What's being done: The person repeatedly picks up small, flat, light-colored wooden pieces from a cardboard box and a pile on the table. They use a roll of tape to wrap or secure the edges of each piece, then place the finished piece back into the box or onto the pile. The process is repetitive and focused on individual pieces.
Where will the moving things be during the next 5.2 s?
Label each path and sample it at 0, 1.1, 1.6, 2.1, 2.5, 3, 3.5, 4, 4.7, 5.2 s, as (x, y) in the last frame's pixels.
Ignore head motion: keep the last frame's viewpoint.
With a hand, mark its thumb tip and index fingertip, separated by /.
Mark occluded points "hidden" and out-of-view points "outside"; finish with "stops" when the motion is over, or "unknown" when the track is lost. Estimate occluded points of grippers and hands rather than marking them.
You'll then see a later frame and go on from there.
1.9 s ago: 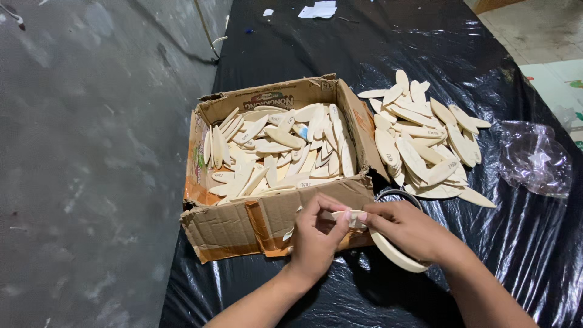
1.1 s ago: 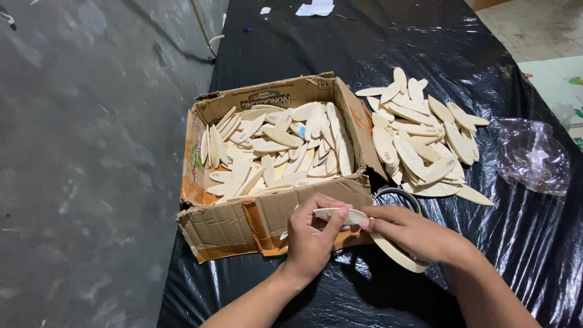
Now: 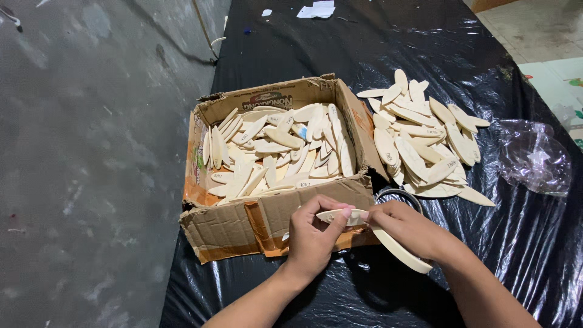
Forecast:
roll of cream masking tape: (402, 247) (389, 255) (398, 244) (397, 244) (390, 254) (393, 252) (395, 253) (396, 254) (398, 252) (396, 249)
flat surfboard-shaped wooden piece: (343, 217) (336, 219) (348, 201) (346, 204) (336, 215) (338, 216) (340, 218) (340, 220) (331, 217) (329, 216)
left hand: (348, 209)/(348, 211) (352, 214)/(343, 205) (325, 194)/(320, 192) (320, 194)/(332, 200) (350, 211)/(354, 211) (347, 211)/(356, 215) (348, 214)/(353, 216) (350, 217)/(352, 215) (347, 211)/(341, 214) (346, 211)/(341, 214)
right hand: (370, 215)/(384, 227) (351, 214)/(365, 240) (365, 203)/(388, 224) (372, 206)/(364, 223) (356, 215)/(361, 239) (361, 214)/(368, 239) (363, 217)/(376, 236) (362, 218)/(377, 237) (363, 220)/(361, 245) (359, 219)/(365, 242)

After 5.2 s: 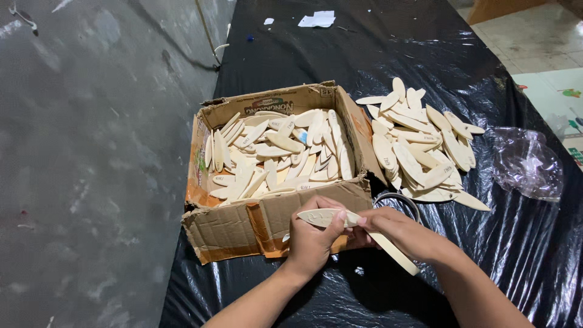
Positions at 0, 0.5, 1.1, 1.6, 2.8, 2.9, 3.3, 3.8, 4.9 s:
roll of cream masking tape: (394, 251) (394, 251) (389, 250) (382, 251) (382, 244) (381, 244) (382, 244) (379, 246) (377, 240)
flat surfboard-shaped wooden piece: (329, 218) (329, 218) (330, 212) (328, 206) (326, 204) (326, 204) (328, 204) (329, 210) (316, 196)
left hand: (346, 213)/(341, 216) (346, 213)/(343, 214) (357, 219)/(343, 211) (346, 212)/(348, 213) (344, 210)/(332, 202) (344, 210)/(328, 207) (348, 214)/(342, 210) (345, 227)/(340, 208) (340, 207)/(333, 211)
right hand: (358, 221)/(364, 243) (356, 220)/(364, 244) (361, 215)/(354, 237) (349, 217)/(355, 238) (357, 225)/(364, 227) (352, 227)/(362, 228) (348, 235)/(366, 234) (349, 240)/(361, 243) (358, 224)/(358, 216)

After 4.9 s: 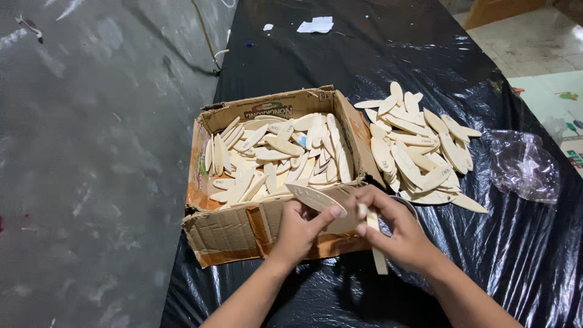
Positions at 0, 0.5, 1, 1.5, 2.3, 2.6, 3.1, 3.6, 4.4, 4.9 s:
roll of cream masking tape: (376, 243) (376, 259) (403, 233) (423, 213) (410, 213) (407, 215) (404, 215) (404, 214) (400, 219) (365, 242)
flat surfboard-shaped wooden piece: (316, 200) (326, 205) (387, 156) (381, 157) stops
flat surfboard-shaped wooden piece: hidden hidden hidden hidden hidden hidden hidden (248, 168) (248, 138) (329, 222)
left hand: (339, 210)/(332, 214) (331, 213)/(351, 195) (326, 210)/(334, 194) (254, 177)/(264, 171) (234, 166)/(227, 150) (236, 174)/(234, 163) (237, 171)/(232, 154) (241, 170)/(238, 170) (234, 150)/(238, 150) (350, 229)/(349, 215)
right hand: (357, 227)/(357, 219) (345, 246)/(352, 239) (390, 197)/(397, 202) (414, 175)/(412, 181) (406, 176)/(408, 180) (401, 178)/(405, 184) (400, 179)/(403, 184) (400, 179)/(404, 183) (391, 183)/(395, 183) (352, 226)/(350, 213)

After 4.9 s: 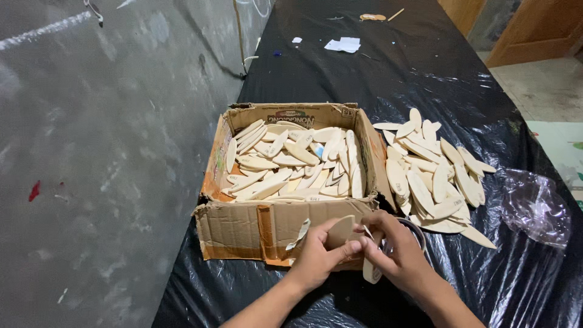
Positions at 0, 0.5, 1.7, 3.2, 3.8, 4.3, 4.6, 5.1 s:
roll of cream masking tape: (373, 258) (375, 271) (385, 255) (373, 266) stops
left hand: (361, 243)/(361, 229) (361, 251)/(367, 245) (343, 250)/(342, 215) (346, 240)/(350, 223) (348, 241)/(349, 229) (349, 238)/(350, 236) (346, 237)/(345, 239) (345, 237)/(347, 241)
right hand: (363, 241)/(361, 228) (356, 246)/(357, 191) (370, 226)/(368, 237) (356, 235)/(363, 249) (354, 236)/(368, 250) (351, 240)/(364, 249) stops

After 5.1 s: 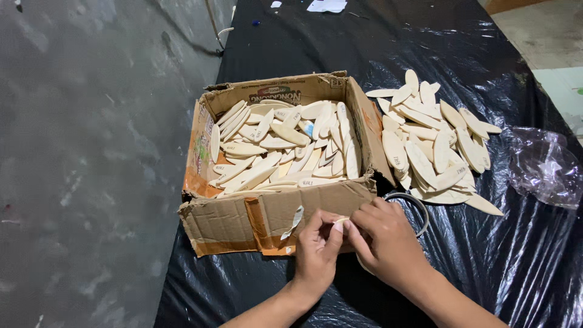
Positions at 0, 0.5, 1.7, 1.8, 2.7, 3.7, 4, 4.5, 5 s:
roll of cream masking tape: (373, 250) (376, 259) (391, 267) (392, 267) (390, 262) (384, 247) (383, 246) (382, 247) (393, 261)
left hand: (340, 223)/(342, 227) (337, 218)/(336, 220) (342, 225)/(339, 227) (342, 225)/(341, 225) (337, 218)/(332, 220) (340, 220)/(336, 222) (340, 221)/(335, 224) (343, 224)/(330, 225) (338, 221)/(328, 227)
right hand: (347, 224)/(360, 236) (348, 236)/(362, 227) (348, 227)/(369, 248) (347, 227)/(365, 250) (358, 238)/(368, 229) (353, 214)/(360, 225) (353, 215)/(361, 226) (346, 228)/(355, 225) (358, 236)/(360, 195)

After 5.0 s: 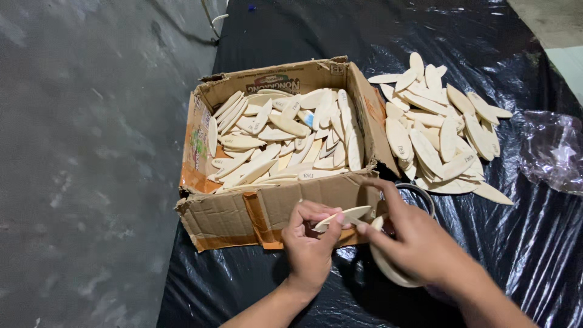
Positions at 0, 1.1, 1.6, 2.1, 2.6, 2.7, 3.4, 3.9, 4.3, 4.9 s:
roll of cream masking tape: (396, 254) (406, 250) (393, 251) (402, 256) (399, 254) (399, 254) (400, 253) (390, 258) (389, 261) (384, 253)
flat surfboard-shaped wooden piece: (343, 219) (348, 223) (339, 223) (333, 222) (329, 222) (330, 223) (332, 225) (325, 220) (319, 219) (318, 217)
left hand: (339, 214)/(328, 220) (346, 221)/(333, 226) (355, 221)/(346, 222) (343, 216)/(336, 218) (341, 217)/(332, 221) (343, 218)/(333, 221) (345, 220)/(341, 221) (346, 219)/(340, 218) (341, 217)/(337, 215) (338, 214)/(335, 213)
right hand: (359, 228)/(362, 186) (364, 218)/(374, 236) (353, 219)/(373, 234) (360, 221)/(370, 243) (357, 223)/(363, 243) (357, 224)/(352, 243) (358, 224)/(367, 245) (347, 226)/(369, 242) (351, 229)/(361, 237) (351, 226)/(351, 239)

